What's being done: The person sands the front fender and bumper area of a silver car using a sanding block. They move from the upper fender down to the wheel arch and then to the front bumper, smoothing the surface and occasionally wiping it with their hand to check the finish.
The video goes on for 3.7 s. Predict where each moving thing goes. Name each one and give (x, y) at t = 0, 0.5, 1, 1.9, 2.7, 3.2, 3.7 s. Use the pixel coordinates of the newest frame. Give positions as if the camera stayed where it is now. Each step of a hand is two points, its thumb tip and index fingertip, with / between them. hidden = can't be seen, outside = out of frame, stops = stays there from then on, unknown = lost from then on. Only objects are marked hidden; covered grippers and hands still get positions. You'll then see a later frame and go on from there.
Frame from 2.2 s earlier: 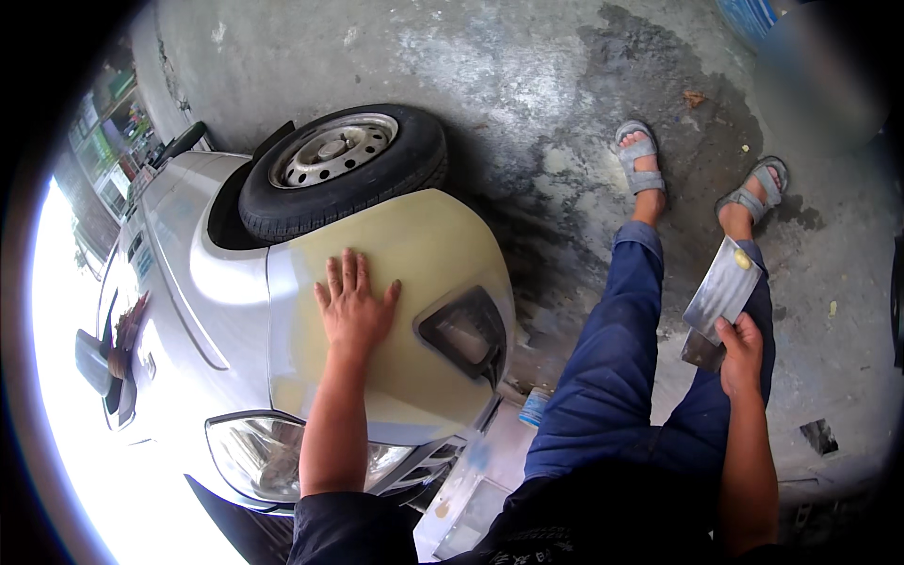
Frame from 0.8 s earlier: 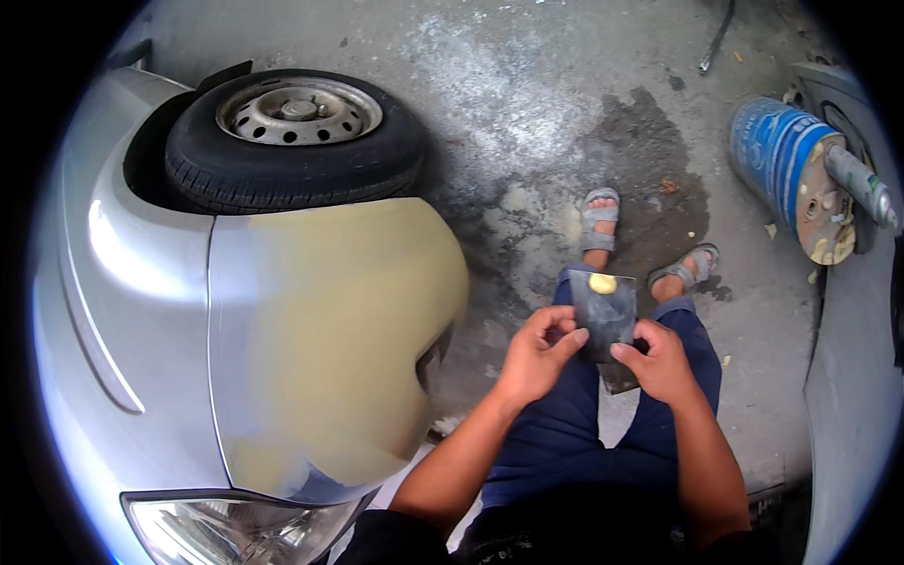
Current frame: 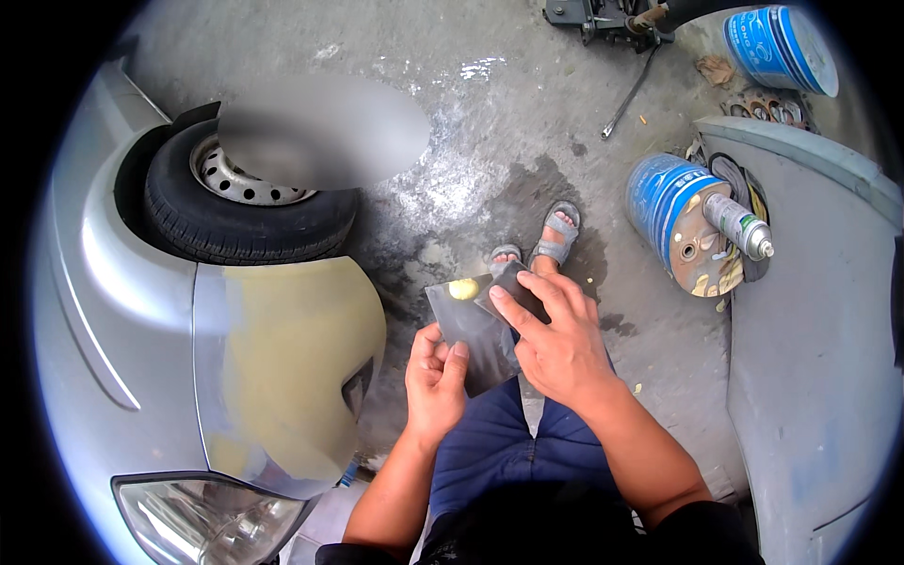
wide metal scraper with yellow putty: (473, 331) (447, 320) (459, 330) (476, 344) (476, 336) (481, 344) (486, 347)
small dark putty spreader: (511, 294) (515, 290) (363, 298) (314, 286) (300, 289) (271, 291) (265, 297)
left hand: (461, 348)/(453, 321) (440, 332)/(432, 321) (479, 368)/(470, 354) (469, 353)/(462, 344) (469, 349)/(463, 340) (472, 348)/(467, 342) (476, 351)/(471, 346)
right hand: (528, 336)/(498, 295) (523, 323)/(497, 276) (381, 313)/(357, 287) (324, 311)/(312, 282) (307, 306)/(297, 283) (282, 315)/(273, 288) (270, 324)/(264, 294)

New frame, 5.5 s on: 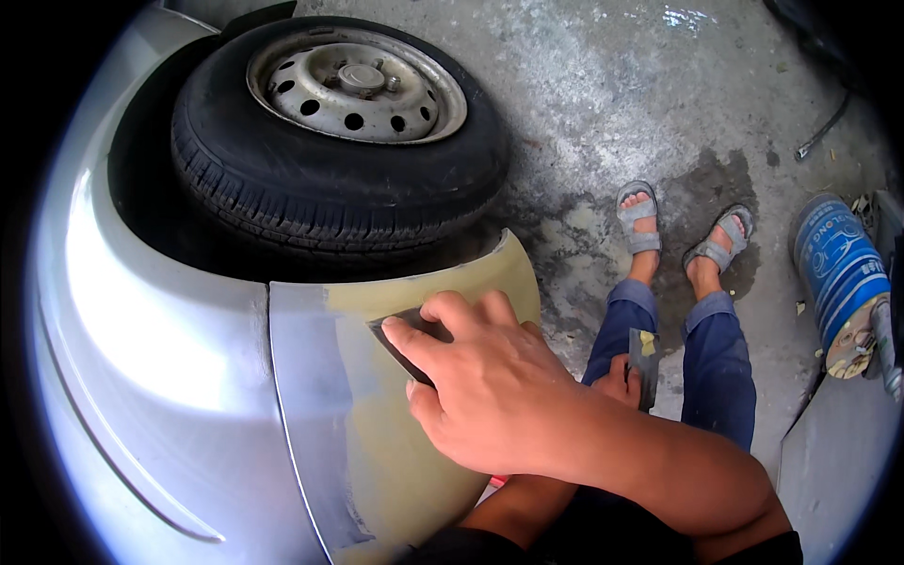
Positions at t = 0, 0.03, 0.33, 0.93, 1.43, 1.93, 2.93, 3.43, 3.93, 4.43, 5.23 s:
wide metal scraper with yellow putty: (644, 367) (644, 367) (644, 356) (643, 367) (645, 369) (646, 369) (641, 368) (643, 370) (643, 370) (642, 344) (638, 353)
small dark putty spreader: (408, 342) (414, 343) (436, 320) (433, 341) (443, 333) (441, 330) (470, 347) (456, 338) (476, 330) (469, 301) (500, 320)
left hand: (633, 369)/(628, 358) (633, 368)/(628, 358) (632, 369)/(625, 356) (632, 369)/(627, 358) (634, 370)/(627, 359) (635, 371)/(628, 360) (634, 369)/(626, 358) (632, 372)/(625, 361) (633, 370)/(627, 358) (634, 389)/(623, 372) (630, 385)/(621, 370)
right hand: (426, 381)/(409, 325) (432, 381)/(413, 326) (450, 348)/(430, 304) (448, 376)/(430, 321) (458, 372)/(440, 315) (452, 374)/(434, 318) (477, 378)/(458, 323) (467, 379)/(448, 325) (488, 361)/(467, 312) (490, 325)/(470, 288) (515, 338)/(489, 298)

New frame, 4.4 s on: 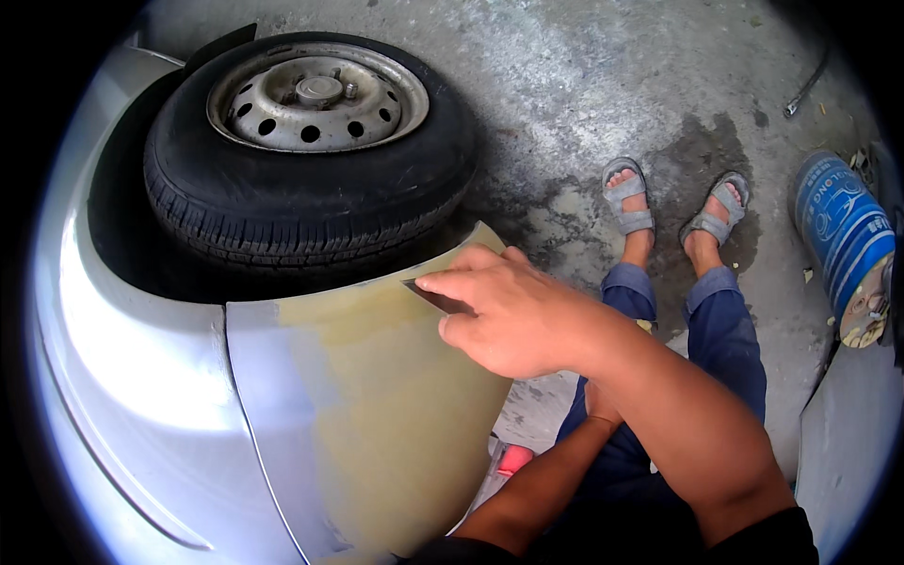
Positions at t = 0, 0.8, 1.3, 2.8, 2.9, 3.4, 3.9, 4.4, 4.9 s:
wide metal scraper with yellow putty: (646, 328) (641, 338) (644, 353) (640, 339) (639, 339) (641, 335) (643, 331) (642, 357) (643, 358)
small dark putty spreader: (439, 295) (475, 313) (477, 326) (497, 278) (480, 276) (503, 258) (506, 275) (450, 330) (436, 328)
left hand: (639, 376)/(627, 359) (635, 372)/(624, 357) (633, 357)/(626, 345) (630, 383)/(621, 369) (631, 383)/(621, 365) (640, 376)/(624, 359) (636, 381)/(624, 366) (630, 361)/(624, 349) (632, 362)/(625, 349)
right hand: (461, 319)/(442, 282) (491, 331)/(463, 291) (489, 356)/(460, 314) (509, 315)/(480, 277) (499, 308)/(470, 270) (509, 285)/(487, 252) (508, 299)/(491, 265) (460, 366)/(447, 313) (445, 365)/(433, 310)

